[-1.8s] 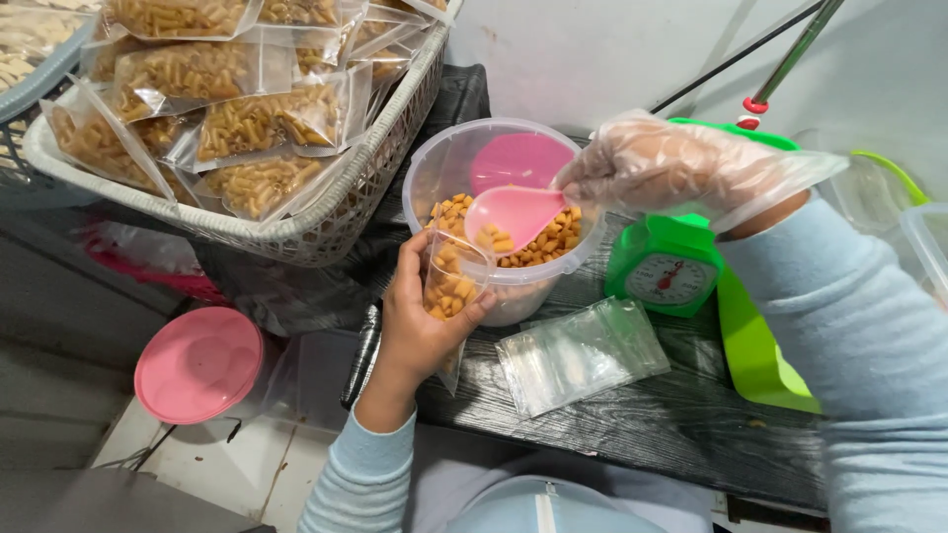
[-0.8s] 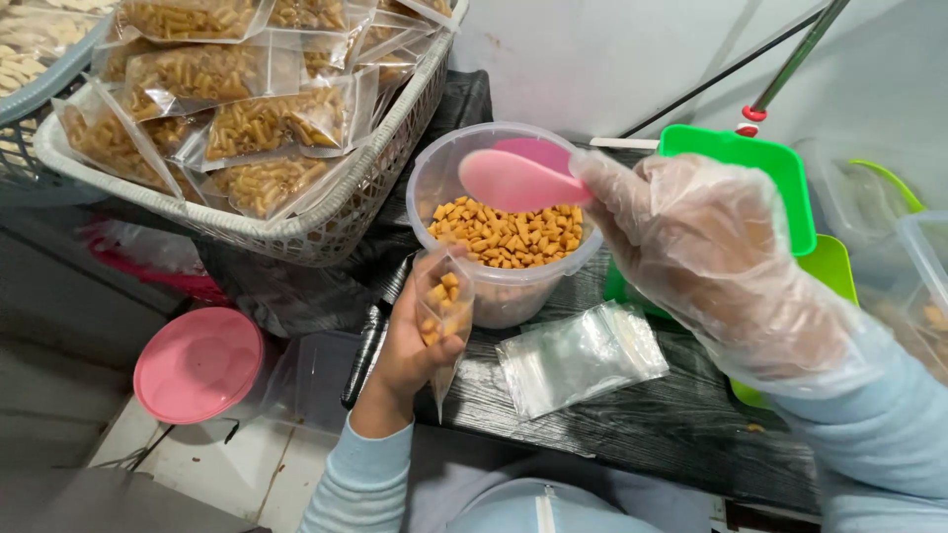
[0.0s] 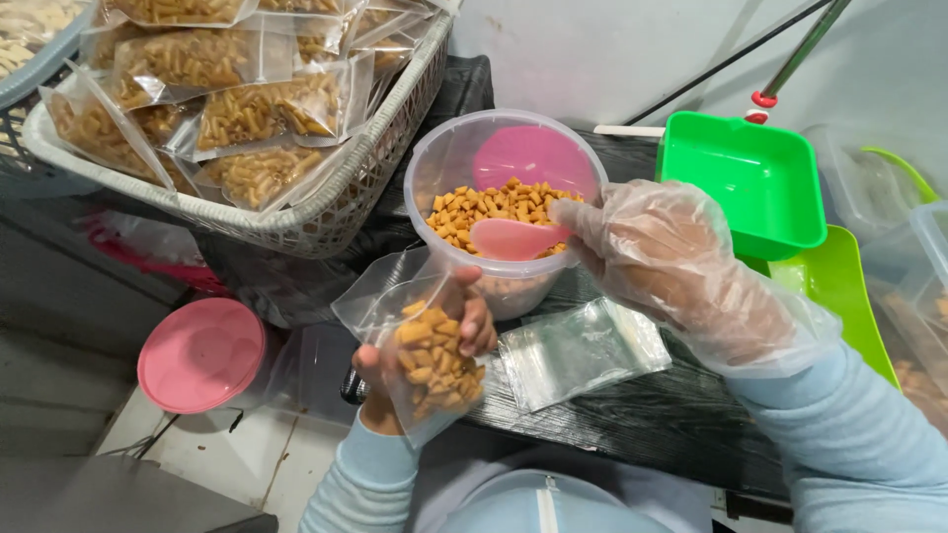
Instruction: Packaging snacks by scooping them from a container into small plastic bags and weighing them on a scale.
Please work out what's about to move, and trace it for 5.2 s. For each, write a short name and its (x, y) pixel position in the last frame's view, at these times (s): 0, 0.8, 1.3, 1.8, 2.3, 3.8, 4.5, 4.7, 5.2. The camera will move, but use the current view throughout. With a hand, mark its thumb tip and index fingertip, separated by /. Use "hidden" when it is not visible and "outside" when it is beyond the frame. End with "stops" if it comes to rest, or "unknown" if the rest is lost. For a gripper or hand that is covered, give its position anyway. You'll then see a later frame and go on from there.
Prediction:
small clear plastic bag: (424, 352) (738, 298) (777, 148) (760, 186) (760, 186) (858, 222) (592, 388) stops
left hand: (353, 364)/(473, 265) (536, 348)/(603, 333) (504, 314)/(557, 307) (506, 313)/(556, 312) (503, 312)/(553, 312) (510, 328)/(561, 326) (594, 391)/(594, 375) stops
right hand: (571, 253)/(560, 221) (901, 235)/outside (906, 136)/(942, 118) outside (863, 279)/(902, 268) outside (618, 384)/(625, 374) (618, 386)/(616, 377) (616, 384)/(611, 368)

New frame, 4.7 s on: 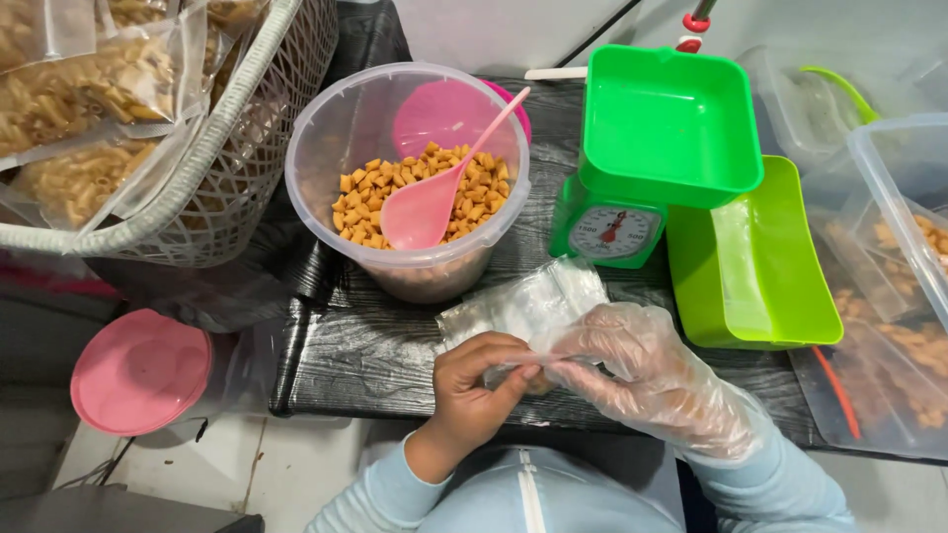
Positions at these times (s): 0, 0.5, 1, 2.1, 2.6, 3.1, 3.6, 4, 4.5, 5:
small clear plastic bag: (533, 369) (530, 371) (541, 372) (887, 193) stops
small clear plastic bag: hidden hidden hidden hidden (521, 324) (517, 333) (526, 333) (513, 381) stops
left hand: (533, 367)/(534, 358) (528, 364)/(531, 358) (554, 389)/(533, 355) (517, 364)/(499, 300) (504, 389)/(481, 304) (528, 393)/(497, 300) (556, 390)/(512, 283) (537, 364)/(515, 280) (531, 353)/(517, 285) (529, 353)/(509, 298)
right hand: (552, 367)/(549, 357) (550, 364)/(545, 347) (572, 376)/(582, 364) (625, 318)/(627, 280) (564, 359)/(523, 260) (555, 377)/(514, 270) (535, 371)/(512, 266) (541, 320)/(532, 262) (545, 322)/(532, 296) (542, 325)/(524, 301)

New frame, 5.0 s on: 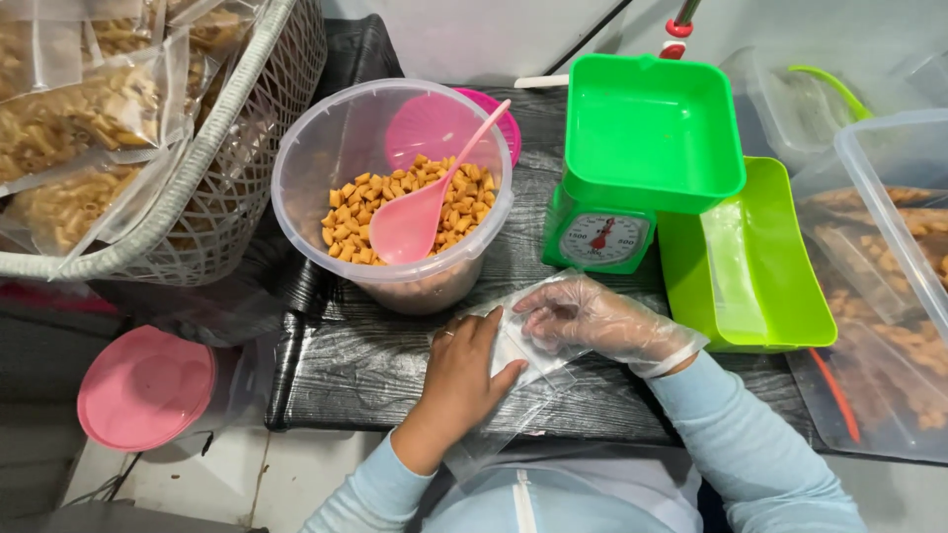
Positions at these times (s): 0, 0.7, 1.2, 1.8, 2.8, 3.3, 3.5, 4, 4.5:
small clear plastic bag: (507, 392) (504, 393) (508, 393) (504, 387) (505, 391) (507, 385) (512, 376) (509, 376) (522, 375)
left hand: (522, 366)/(501, 311) (505, 348)/(511, 307) (504, 347)/(514, 307) (506, 350)/(516, 311) (504, 344)/(517, 308) (502, 343)/(508, 306) (556, 422)/(495, 295) (549, 406)/(494, 299) (556, 413)/(510, 304)
right hand: (534, 337)/(516, 313) (538, 338)/(522, 336) (547, 342)/(513, 342) (531, 354)/(509, 351) (515, 362)/(507, 346) (524, 329)/(505, 338) (517, 330)/(497, 332) (524, 329)/(498, 328) (510, 356)/(517, 342)

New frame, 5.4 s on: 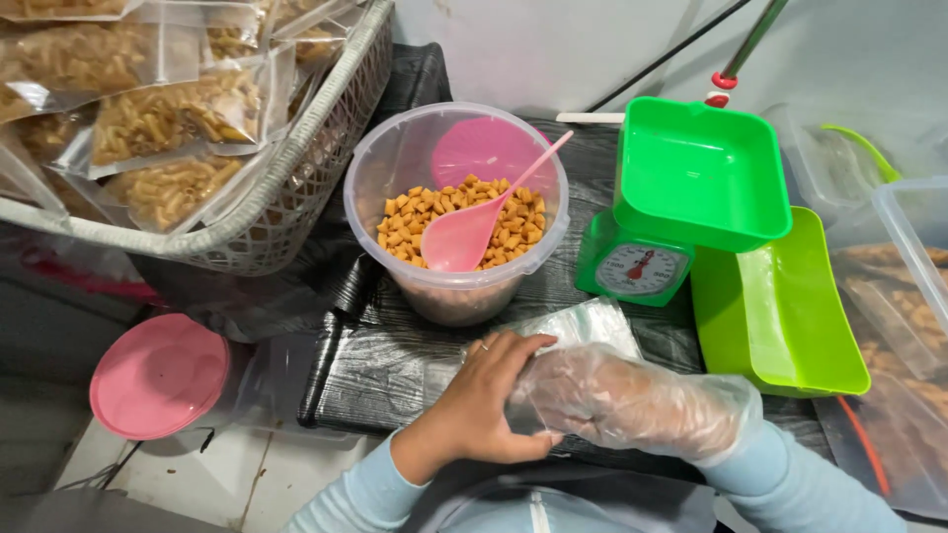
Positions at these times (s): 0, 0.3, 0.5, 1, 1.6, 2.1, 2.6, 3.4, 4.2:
pink plastic spoon: (478, 224) (478, 224) (478, 224) (478, 224) (478, 224) (472, 221) (434, 187) (457, 220) (419, 164)
small clear plastic bag: (529, 397) (533, 399) (529, 395) (486, 391) (429, 360) (377, 343) (377, 335) (377, 325) (387, 261)
left hand: (555, 440)/(552, 339) (559, 445)/(554, 343) (551, 446)/(546, 336) (503, 438)/(503, 340) (456, 390)/(426, 304) (401, 387)/(368, 286) (400, 371)/(370, 284) (405, 358)/(361, 272) (426, 287)/(363, 206)
right hand: (562, 413)/(544, 377) (534, 428)/(515, 402) (544, 434)/(511, 393) (549, 437)/(515, 398) (471, 241)/(460, 221) (517, 187)/(534, 197) (453, 209)/(428, 177) (507, 198)/(521, 212) (506, 161)/(531, 155)

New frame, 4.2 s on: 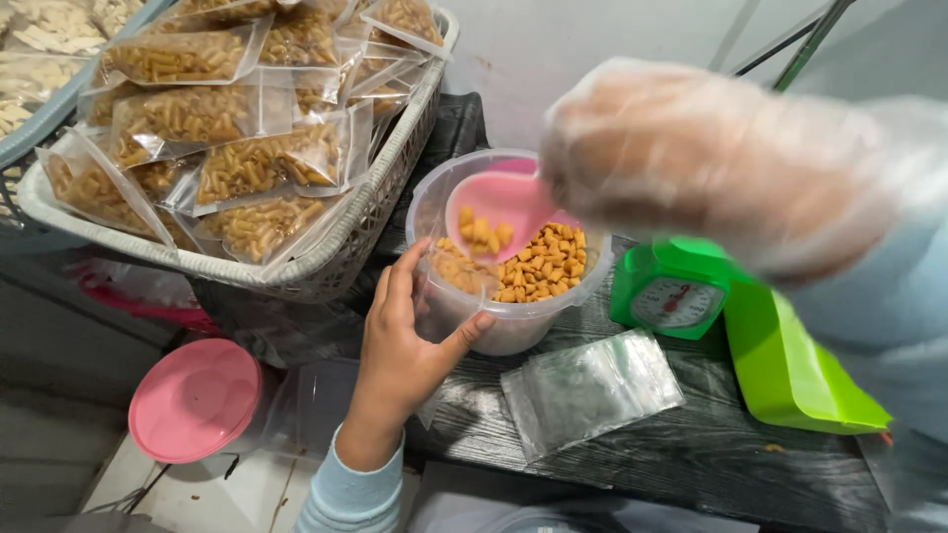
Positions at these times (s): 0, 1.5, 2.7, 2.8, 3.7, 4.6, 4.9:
pink plastic spoon: (504, 210) (497, 237) (495, 245) (502, 238) (503, 220) (507, 225) (495, 256)
small clear plastic bag: (449, 293) (431, 312) (434, 309) (434, 305) (450, 307) (434, 313) (434, 313)
right hand: (579, 209)/(599, 203) (523, 213)/(545, 230) (532, 235)/(518, 228) (546, 228)/(529, 221) (565, 210)/(587, 209) (559, 204)/(536, 204) (516, 225)/(512, 225)

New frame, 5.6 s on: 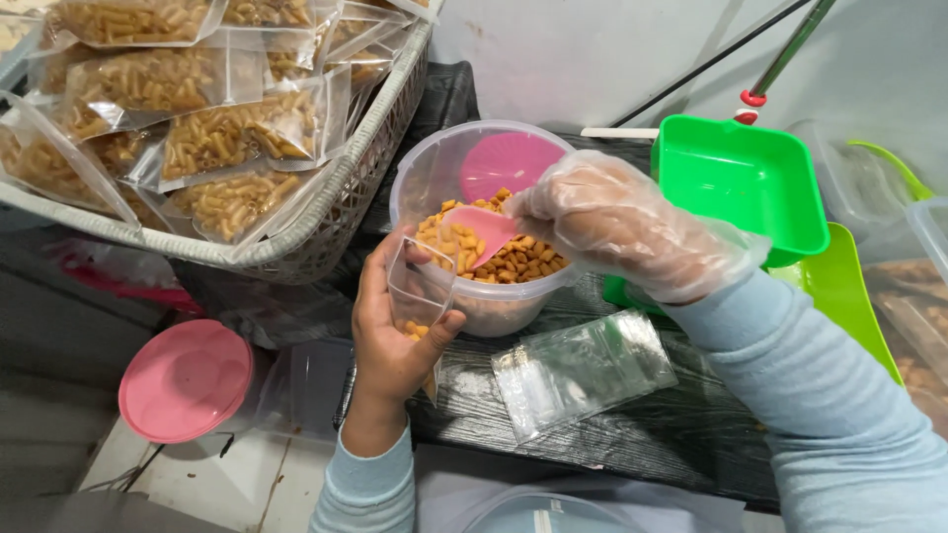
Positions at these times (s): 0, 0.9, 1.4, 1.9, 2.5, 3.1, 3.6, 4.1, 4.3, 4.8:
pink plastic spoon: (483, 232) (532, 157) (493, 201) (501, 184) (484, 238) (490, 230) (511, 197) (500, 181) (481, 208) (505, 175)
small clear plastic bag: (421, 295) (438, 277) (443, 278) (430, 285) (427, 285) (428, 284) (430, 284) (441, 278) (438, 284) (430, 284)
left hand: (468, 322)/(408, 233) (474, 295)/(417, 217) (484, 293)/(418, 217) (468, 292)/(413, 216) (468, 295)/(412, 216) (469, 301)/(413, 221) (469, 298)/(414, 219) (477, 292)/(413, 221) (479, 296)/(413, 222) (467, 298)/(413, 221)
right hand: (509, 226)/(525, 220) (605, 151)/(591, 143) (554, 186)/(611, 242) (586, 175)/(569, 196) (505, 231)/(538, 236) (516, 221)/(528, 228) (579, 191)/(559, 188) (550, 163)/(623, 210) (584, 229)/(551, 187) (545, 160)/(578, 185)

